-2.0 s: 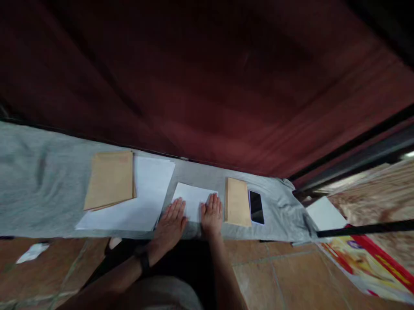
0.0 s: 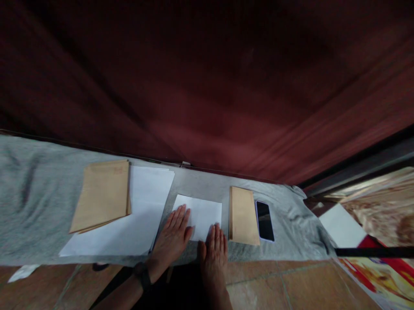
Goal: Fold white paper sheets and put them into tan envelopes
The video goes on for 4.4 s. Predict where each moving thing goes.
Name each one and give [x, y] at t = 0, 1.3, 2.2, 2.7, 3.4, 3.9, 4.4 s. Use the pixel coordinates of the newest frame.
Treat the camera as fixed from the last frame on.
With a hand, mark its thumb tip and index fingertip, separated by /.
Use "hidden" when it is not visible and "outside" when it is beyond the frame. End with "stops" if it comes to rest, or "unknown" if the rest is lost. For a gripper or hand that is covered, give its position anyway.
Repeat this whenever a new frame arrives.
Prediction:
left hand: [191, 229]/[190, 212] [191, 229]/[190, 210] [195, 218]/[199, 206] [189, 214]/[187, 199] [191, 219]/[196, 204] [191, 219]/[188, 202] [192, 219]/[188, 203]
right hand: [202, 244]/[213, 227] [206, 238]/[210, 224] [201, 217]/[202, 205] [204, 215]/[212, 204] [199, 216]/[203, 202] [205, 215]/[214, 205] [209, 215]/[219, 205]

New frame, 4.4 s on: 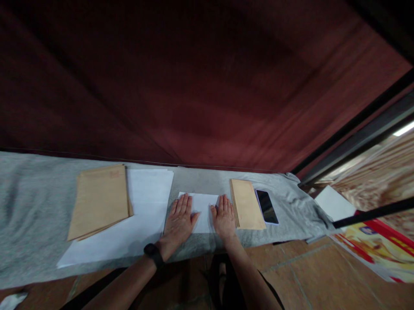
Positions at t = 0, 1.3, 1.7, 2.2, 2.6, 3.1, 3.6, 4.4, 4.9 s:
folded white paper sheet: [201, 213] [202, 212] [201, 213] [202, 212] [221, 174] [203, 208] [201, 213] stops
left hand: [196, 213]/[190, 198] [200, 222]/[202, 207] [201, 222]/[203, 207] [202, 223]/[202, 206] [188, 193]/[183, 177] [201, 202]/[206, 196] [211, 218]/[217, 210] [197, 199]/[196, 187] [208, 233]/[207, 213]
right hand: [213, 208]/[221, 197] [210, 209]/[216, 198] [219, 212]/[226, 203] [221, 209]/[222, 214] [239, 198]/[234, 192] [213, 228]/[201, 219] [195, 246]/[186, 231] [210, 220]/[208, 207] [210, 204]/[209, 194]

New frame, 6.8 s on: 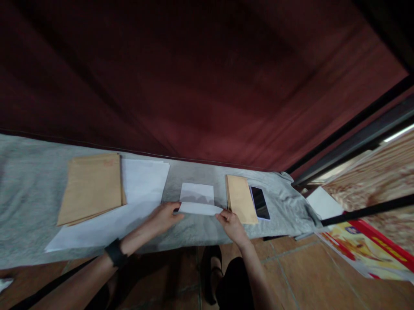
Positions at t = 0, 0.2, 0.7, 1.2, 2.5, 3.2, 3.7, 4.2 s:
left hand: [183, 215]/[185, 215] [184, 208]/[183, 212] [184, 196]/[183, 202] [184, 195]/[183, 198] [183, 194]/[181, 196] [183, 194]/[181, 195] [183, 193]/[182, 195] [186, 192]/[186, 196]
right hand: [217, 215]/[217, 224] [217, 209]/[214, 214] [216, 201]/[213, 204] [216, 199]/[215, 202] [215, 197]/[216, 200] [214, 196]/[214, 193] [200, 200]/[202, 190] [212, 194]/[213, 188]

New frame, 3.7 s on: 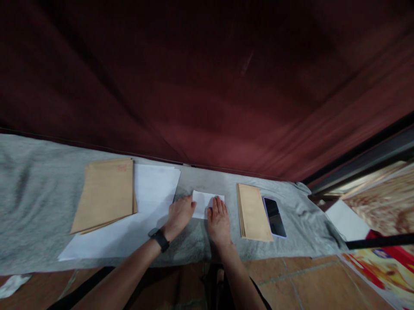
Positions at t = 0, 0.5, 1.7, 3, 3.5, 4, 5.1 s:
folded white paper sheet: [208, 205] [213, 205] [204, 200] stops
right hand: [211, 211]/[213, 199] [224, 205]/[225, 198] [218, 204]/[219, 209] [218, 201]/[221, 206] [219, 197]/[222, 203] [218, 193]/[222, 199] [219, 193]/[223, 195]

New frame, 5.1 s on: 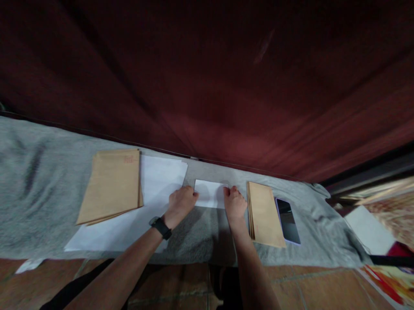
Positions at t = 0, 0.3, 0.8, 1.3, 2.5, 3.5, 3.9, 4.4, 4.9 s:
folded white paper sheet: [211, 195] [211, 195] [211, 195] [211, 194] [212, 195] [212, 195] [213, 196] [225, 184] [218, 199]
left hand: [196, 194]/[192, 197] [196, 193]/[192, 195] [196, 193]/[192, 195] [217, 200]/[217, 186] [211, 201]/[205, 185] [208, 202]/[202, 185] [208, 201]/[203, 185] [215, 195]/[212, 181] [214, 194]/[213, 193]
right hand: [227, 190]/[232, 192] [221, 188]/[221, 184] [206, 197]/[209, 185] [208, 202]/[208, 187] [229, 196]/[231, 193] [223, 200]/[230, 188] [228, 199]/[229, 197] [245, 187]/[240, 191] [212, 206]/[208, 201]

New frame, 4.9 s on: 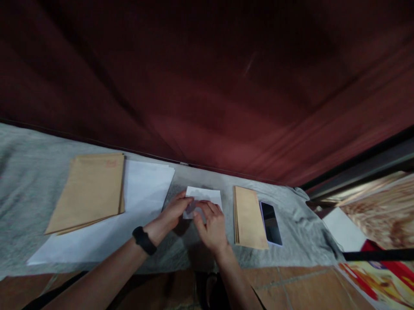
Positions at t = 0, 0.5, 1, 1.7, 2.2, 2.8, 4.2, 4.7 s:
folded white paper sheet: [203, 203] [200, 208] stops
left hand: [199, 199]/[199, 198] [186, 202]/[187, 193] [185, 202]/[185, 189] [203, 214]/[195, 196] [196, 213]/[190, 196] [188, 214]/[192, 198] [195, 226]/[194, 206] [188, 223]/[193, 206]
right hand: [196, 211]/[193, 206] [199, 207]/[196, 197] [194, 211]/[198, 197] [203, 210]/[203, 196] [215, 205]/[219, 194] [191, 219]/[192, 202] [207, 211]/[213, 197] [190, 218]/[194, 202]

